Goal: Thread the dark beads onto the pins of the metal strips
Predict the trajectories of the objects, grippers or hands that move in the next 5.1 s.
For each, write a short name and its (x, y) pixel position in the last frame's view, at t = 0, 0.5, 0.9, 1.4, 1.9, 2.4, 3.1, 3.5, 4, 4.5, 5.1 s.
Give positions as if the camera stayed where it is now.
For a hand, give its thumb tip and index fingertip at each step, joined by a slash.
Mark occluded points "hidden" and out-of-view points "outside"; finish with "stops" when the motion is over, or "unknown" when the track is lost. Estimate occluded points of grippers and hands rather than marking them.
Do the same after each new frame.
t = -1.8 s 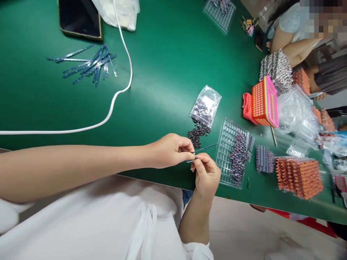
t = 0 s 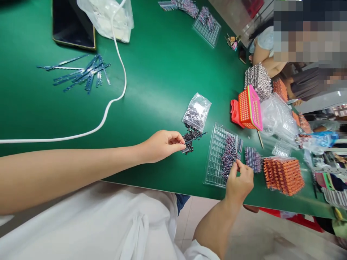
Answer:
long blue metal strip: (196, 138) (196, 137) (197, 138) (197, 139) (201, 150) (204, 160) (201, 153) (201, 151) (200, 146) (201, 147) (201, 149)
left hand: (188, 147)/(183, 148) (187, 147)/(184, 148) (187, 147)/(184, 149) (187, 148)/(184, 149) (190, 157)/(189, 157) (190, 163)/(189, 163) (190, 161)/(190, 160) (190, 160)/(188, 159) (190, 159)/(188, 157) (190, 160)/(188, 158) (189, 160)/(186, 161)
right hand: (235, 164)/(235, 159) (199, 162)/(193, 153) (197, 161)/(191, 152) (192, 157)/(190, 155) (197, 160)/(196, 162) (196, 159)/(196, 161) (193, 162)/(193, 157) (192, 163)/(192, 160) (194, 163)/(193, 164) stops

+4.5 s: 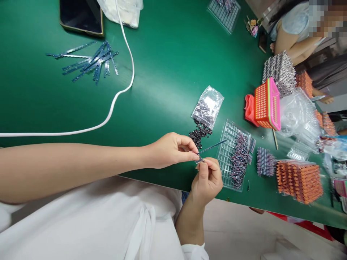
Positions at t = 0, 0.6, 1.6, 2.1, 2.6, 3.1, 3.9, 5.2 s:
long blue metal strip: (212, 147) (212, 149) (211, 148) (210, 149) (210, 152) (209, 157) (207, 159) (210, 161)
short beaded metal strip: (200, 160) (199, 161) (197, 163) (197, 163) (194, 165) (192, 168) (190, 169) (197, 167)
left hand: (200, 160)/(197, 157) (199, 159)/(195, 160) (197, 160)/(194, 161) (196, 160)/(193, 161) (196, 161)/(192, 163) (192, 163)/(190, 167) (192, 165)/(188, 169) (195, 161)/(192, 166)
right hand: (203, 162)/(202, 163) (201, 163)/(201, 164) (201, 165)/(200, 164) (200, 164)/(199, 164) (197, 166)/(197, 166) (194, 168)/(195, 166) (193, 169)/(194, 168) (200, 168)/(198, 167)

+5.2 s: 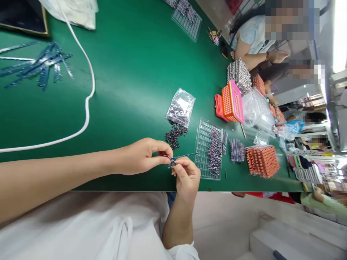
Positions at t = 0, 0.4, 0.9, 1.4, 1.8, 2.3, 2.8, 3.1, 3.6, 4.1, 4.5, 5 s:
long blue metal strip: (184, 156) (186, 158) (181, 134) (181, 134) (181, 133) (181, 135) (181, 135) (181, 137) (186, 147) (187, 154) (187, 147) (188, 152)
short beaded metal strip: (173, 164) (182, 163) (222, 145) hidden hidden hidden hidden hidden hidden hidden hidden hidden
left hand: (170, 159)/(169, 164) (173, 161)/(169, 165) (170, 145)/(168, 147) (171, 144)/(168, 147) (170, 144)/(168, 147) (170, 145)/(168, 148) (170, 145)/(168, 148) (171, 146)/(168, 149) (174, 158)/(172, 159) (174, 160)/(172, 160) (173, 159)/(173, 158) (174, 162)/(173, 162)
right hand: (176, 165)/(175, 165) (192, 167)/(189, 167) (224, 156)/(223, 155) (183, 155)/(181, 148) (184, 152)/(178, 143) (183, 157)/(182, 151) (183, 155)/(181, 153) (182, 153)/(180, 154) (180, 157)/(180, 157) (179, 158)/(181, 159) stops

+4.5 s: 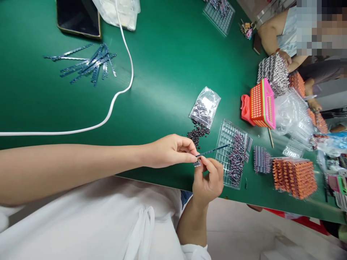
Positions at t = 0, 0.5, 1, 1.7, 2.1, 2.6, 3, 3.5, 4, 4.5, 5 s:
long blue metal strip: (212, 150) (213, 155) (212, 160) (209, 143) (210, 145) (211, 146) (211, 147) (207, 144) (206, 146) (206, 146) (206, 149)
left hand: (197, 161)/(197, 159) (198, 163)/(196, 163) (198, 164)/(196, 164) (198, 157)/(195, 156) (198, 158)/(195, 157) (197, 158)/(195, 158) (197, 159)/(194, 159) (196, 160)/(194, 158) (195, 159)/(190, 161) (193, 160)/(190, 163) (194, 161)/(189, 164)
right hand: (201, 162)/(201, 159) (200, 161)/(203, 160) (200, 161)/(202, 161) (202, 163)/(200, 164) (201, 162)/(200, 163) (201, 162)/(200, 162) (200, 162)/(200, 163) (199, 162)/(198, 163) (198, 163)/(196, 163) (197, 163)/(196, 163) (195, 166)/(195, 164)

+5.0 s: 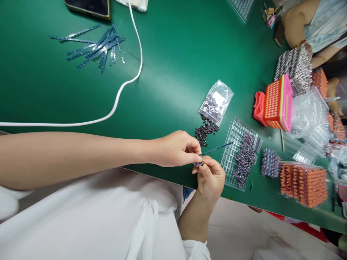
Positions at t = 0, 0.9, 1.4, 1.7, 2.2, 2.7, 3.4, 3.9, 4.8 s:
long blue metal strip: (216, 149) (215, 153) (215, 154) (216, 148) (219, 150) (214, 165) (213, 131) (215, 130) (217, 130)
short beaded metal strip: (198, 164) (197, 166) (196, 166) (199, 159) (204, 157) (204, 167) (255, 157) hidden hidden
left hand: (202, 160)/(196, 163) (201, 162)/(194, 166) (200, 163)/(194, 167) (200, 157)/(195, 160) (200, 155)/(197, 158) (200, 165)/(195, 169) (204, 143)/(197, 145) stops
right hand: (202, 165)/(202, 163) (200, 165)/(201, 164) (199, 166)/(199, 164) (202, 160)/(201, 158) (205, 160)/(204, 159) (205, 168)/(202, 167) (254, 169)/(253, 168) (206, 158)/(203, 154) (202, 151)/(199, 150)

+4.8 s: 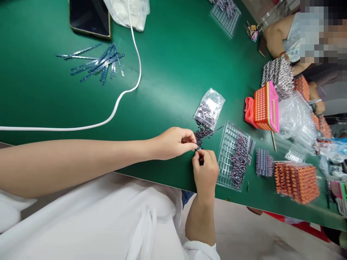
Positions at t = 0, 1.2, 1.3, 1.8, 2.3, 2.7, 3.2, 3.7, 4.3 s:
long blue metal strip: (210, 134) (214, 144) (213, 140) (214, 143) (214, 155) (216, 163) (215, 145) (215, 148) (216, 151)
short beaded metal strip: hidden (204, 161) (203, 160) (203, 163) (202, 165) (202, 168) (204, 163) stops
left hand: (198, 147)/(193, 149) (203, 160)/(200, 159) (203, 159)/(199, 158) (203, 160)/(198, 159) (201, 164)/(200, 165) (199, 166)/(200, 167) (203, 159)/(198, 160) stops
right hand: (198, 154)/(195, 153) (205, 163)/(206, 160) (205, 163)/(205, 161) (205, 164)/(207, 162) (204, 165)/(207, 162) (206, 165)/(208, 164) (206, 165)/(204, 165) stops

